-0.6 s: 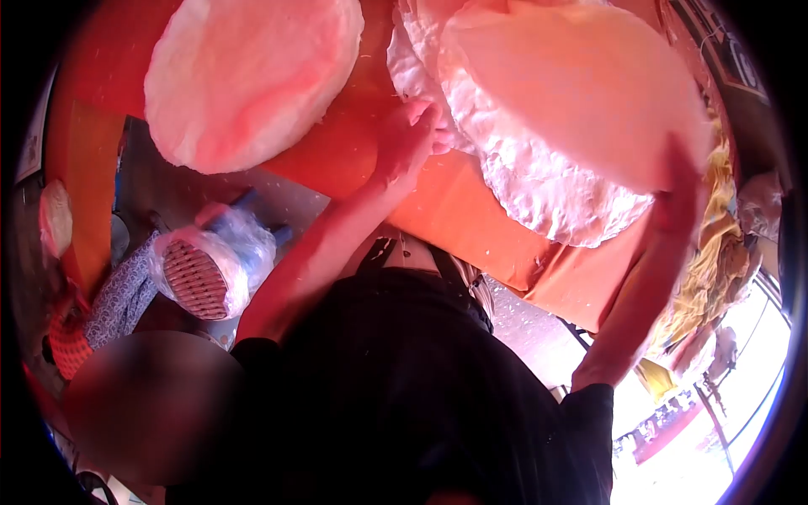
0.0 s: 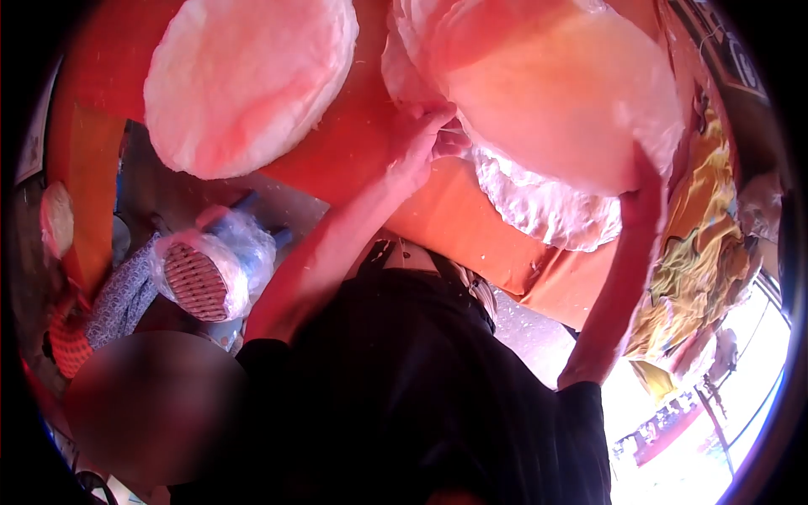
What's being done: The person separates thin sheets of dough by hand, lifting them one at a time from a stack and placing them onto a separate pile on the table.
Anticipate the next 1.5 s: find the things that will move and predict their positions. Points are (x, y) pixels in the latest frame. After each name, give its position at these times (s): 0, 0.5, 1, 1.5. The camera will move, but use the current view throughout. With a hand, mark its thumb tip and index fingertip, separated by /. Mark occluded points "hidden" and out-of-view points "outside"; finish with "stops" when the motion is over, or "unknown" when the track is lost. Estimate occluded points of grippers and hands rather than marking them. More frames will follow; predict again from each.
thin round dough sheet: (562, 95) (612, 139) hidden hidden
thin round dough sheet: hidden (524, 74) (565, 135) (601, 160)
left hand: (456, 107)/(455, 113) (536, 101)/(536, 113) (447, 135)/(460, 133) (458, 154)/(470, 145)
right hand: (637, 149)/(629, 135) (594, 179)/(579, 175) (632, 187)/(636, 169) (495, 194)/(511, 167)

